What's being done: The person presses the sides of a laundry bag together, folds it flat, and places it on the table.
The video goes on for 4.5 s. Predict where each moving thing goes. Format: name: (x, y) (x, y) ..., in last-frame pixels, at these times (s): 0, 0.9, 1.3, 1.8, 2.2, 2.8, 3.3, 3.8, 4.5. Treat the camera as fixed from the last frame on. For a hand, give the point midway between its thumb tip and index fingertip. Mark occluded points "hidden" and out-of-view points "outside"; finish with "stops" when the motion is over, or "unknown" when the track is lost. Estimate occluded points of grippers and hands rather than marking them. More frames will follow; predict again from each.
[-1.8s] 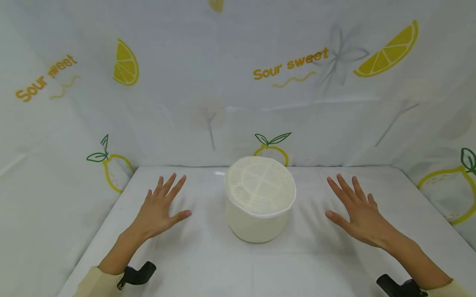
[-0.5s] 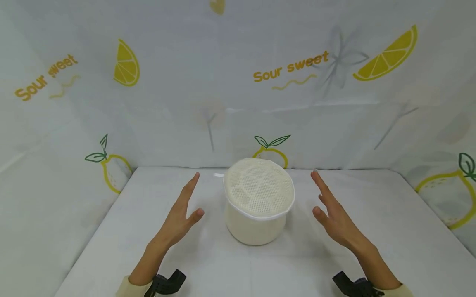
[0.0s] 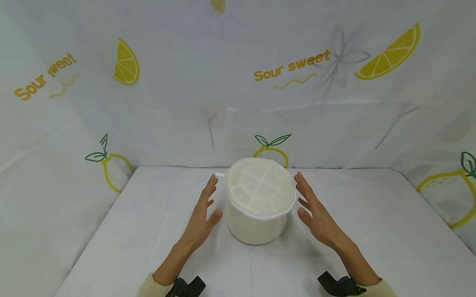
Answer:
left hand: (223, 193) (240, 183) (241, 184) unknown
right hand: (302, 191) (289, 189) (285, 191) stops

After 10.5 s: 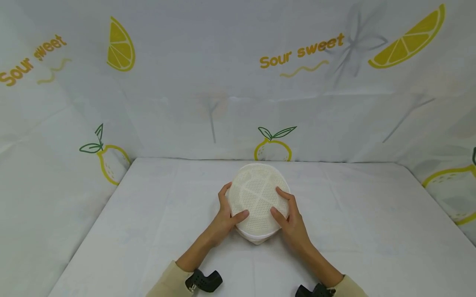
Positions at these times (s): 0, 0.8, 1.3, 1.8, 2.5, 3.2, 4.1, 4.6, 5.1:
left hand: (245, 196) (245, 197) (245, 197) (245, 196) (245, 198) (243, 198) (244, 200) (251, 199) (254, 201)

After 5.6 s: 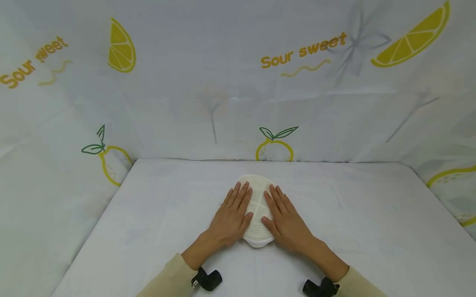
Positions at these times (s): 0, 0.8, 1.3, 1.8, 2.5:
right hand: (270, 206) (265, 213) (263, 218) (270, 206) (271, 206)

